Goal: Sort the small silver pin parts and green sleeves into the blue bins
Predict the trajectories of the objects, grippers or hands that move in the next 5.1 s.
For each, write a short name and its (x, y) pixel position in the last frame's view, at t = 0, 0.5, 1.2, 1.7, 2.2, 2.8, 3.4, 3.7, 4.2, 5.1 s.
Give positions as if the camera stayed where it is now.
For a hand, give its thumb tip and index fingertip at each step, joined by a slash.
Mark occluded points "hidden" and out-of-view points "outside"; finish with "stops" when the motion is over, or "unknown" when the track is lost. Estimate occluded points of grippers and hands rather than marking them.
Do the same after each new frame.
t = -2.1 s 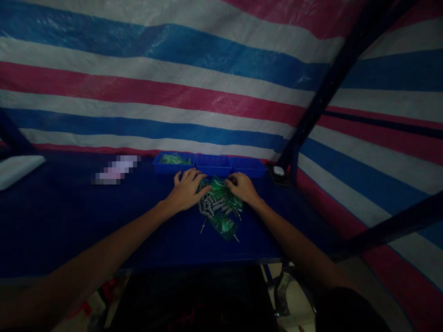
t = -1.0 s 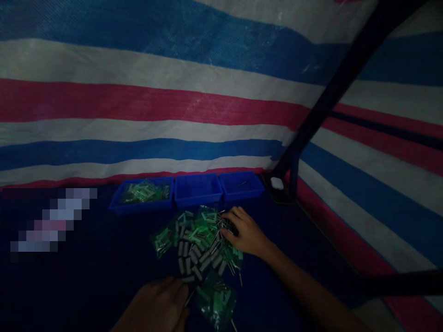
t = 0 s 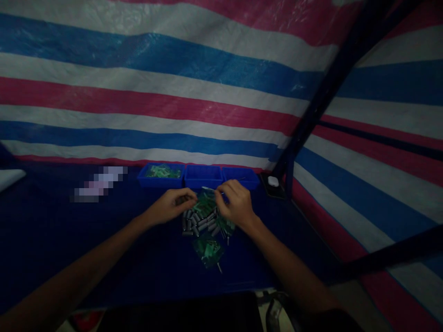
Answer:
small green plastic parts bag: (181, 199) (171, 200) (201, 200) (190, 190) (157, 174) hidden hidden hidden hidden hidden
small green plastic parts bag: hidden hidden hidden hidden (188, 201) (189, 190) (205, 197) (194, 198) (199, 200) (156, 173)
left hand: (195, 203)/(193, 207) (177, 204)/(178, 199) (192, 205)/(198, 208) (182, 190)/(177, 188) (163, 180)/(158, 171) (185, 192)/(188, 190) (195, 208)/(203, 203) (187, 192)/(193, 198) (195, 209)/(203, 200) (150, 171)/(152, 171)
right hand: (218, 191)/(216, 192) (223, 192)/(223, 188) (205, 204)/(209, 203) (213, 207)/(201, 205) (214, 198)/(212, 198) (207, 199)/(205, 204) (213, 198)/(220, 183) (204, 209)/(194, 207) (206, 202)/(199, 193) (202, 209)/(196, 196)

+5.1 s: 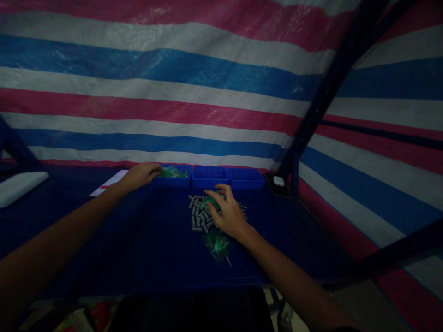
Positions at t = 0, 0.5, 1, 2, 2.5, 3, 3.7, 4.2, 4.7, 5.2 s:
small green plastic parts bag: (210, 203) (210, 203) (212, 195) (203, 200) (204, 198) (206, 200) (202, 198) (205, 197) (201, 201) (206, 201)
left hand: (160, 171)/(162, 171) (196, 186)/(196, 180) (209, 204)/(211, 200) (201, 194)/(197, 196) (203, 197)/(203, 202) (197, 199)/(207, 199) (201, 194)/(203, 202) (199, 201)/(208, 195) (195, 192)/(196, 206) (201, 200)/(202, 200)
right hand: (210, 204)/(205, 192) (220, 194)/(224, 191) (215, 199)/(216, 185) (215, 197)/(215, 199) (213, 205)/(205, 200) (218, 190)/(218, 199) (216, 203)/(210, 203) (217, 193)/(217, 209) (215, 201)/(206, 196) (219, 190)/(213, 193)

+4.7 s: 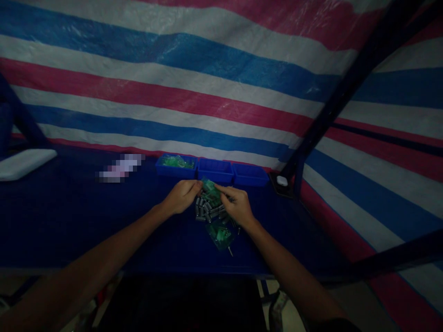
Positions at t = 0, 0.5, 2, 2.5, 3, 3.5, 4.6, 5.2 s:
small green plastic parts bag: (210, 191) (215, 191) (202, 179) (214, 194) (216, 189) (207, 187) (217, 191) (210, 188)
left hand: (202, 183)/(202, 196) (207, 191)/(209, 191) (201, 180)/(198, 182) (205, 188)/(212, 187) (212, 194)/(215, 191) (207, 184)/(207, 184) (206, 190)/(213, 189) (202, 176)/(207, 191)
right hand: (222, 194)/(213, 187) (227, 183)/(219, 186) (225, 194)/(223, 195) (221, 190)/(224, 198) (225, 188)/(224, 191) (220, 191)/(213, 190) (227, 184)/(220, 191) (224, 193)/(214, 188)

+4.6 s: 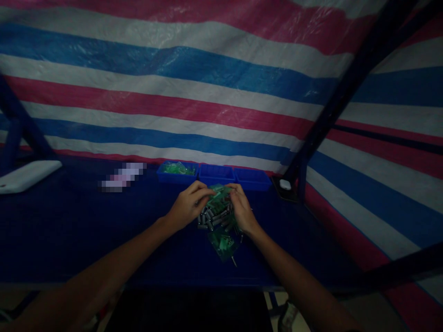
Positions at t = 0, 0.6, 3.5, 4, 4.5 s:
small green plastic parts bag: (219, 197) (212, 194) (176, 169) stops
left hand: (208, 197)/(215, 195) (203, 183)/(208, 198) (172, 171)/(172, 163) (175, 170)/(175, 163) (197, 196)/(203, 192)

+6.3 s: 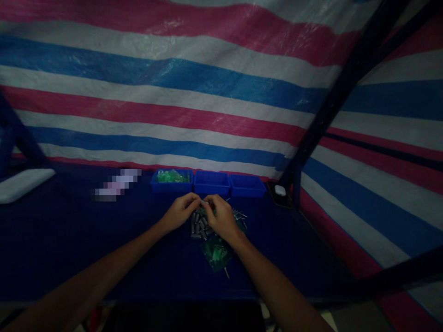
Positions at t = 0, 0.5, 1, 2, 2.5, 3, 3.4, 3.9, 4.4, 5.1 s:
small silver pin part: hidden hidden hidden hidden (192, 205) (199, 204) (199, 205) (200, 201) (199, 198) (217, 182)
left hand: (201, 202)/(201, 202) (201, 202)/(201, 202) (202, 206)/(203, 200) (192, 210)/(193, 207) (191, 206)/(189, 205) (197, 207)/(195, 207) (196, 208)/(195, 209) (200, 206)/(201, 198) (196, 196)/(196, 204) (193, 218)/(194, 210)
right hand: (205, 204)/(203, 203) (203, 205)/(203, 199) (208, 199)/(210, 212) (220, 184)/(223, 181) (203, 203)/(203, 197) (202, 206)/(200, 203) (201, 206)/(199, 206) (203, 199)/(204, 207) (201, 203)/(200, 196) (218, 185)/(219, 183)

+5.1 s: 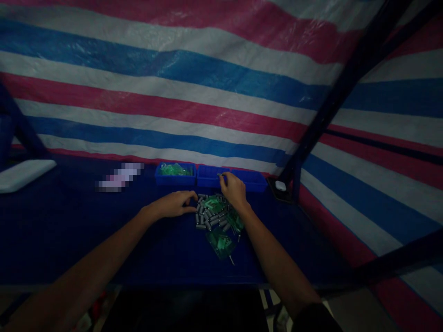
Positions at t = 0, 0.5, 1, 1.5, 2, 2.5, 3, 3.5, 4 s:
small silver pin part: hidden (199, 204) (200, 192) (204, 190) (199, 192) (205, 190) (214, 183) (225, 177) hidden
left hand: (197, 208)/(197, 202) (198, 206)/(197, 204) (200, 191)/(198, 198) (203, 192)/(201, 190) (200, 186)/(198, 197) (204, 192)/(203, 193) (201, 197)/(202, 196) (201, 202)/(202, 199) (196, 199)/(194, 199)
right hand: (221, 178)/(222, 176) (222, 180)/(225, 178) (203, 197)/(200, 191) (206, 189)/(204, 196) (203, 194)/(206, 199) (205, 192)/(206, 194) (215, 185)/(216, 182) (225, 179)/(226, 176) (217, 189)/(221, 178)

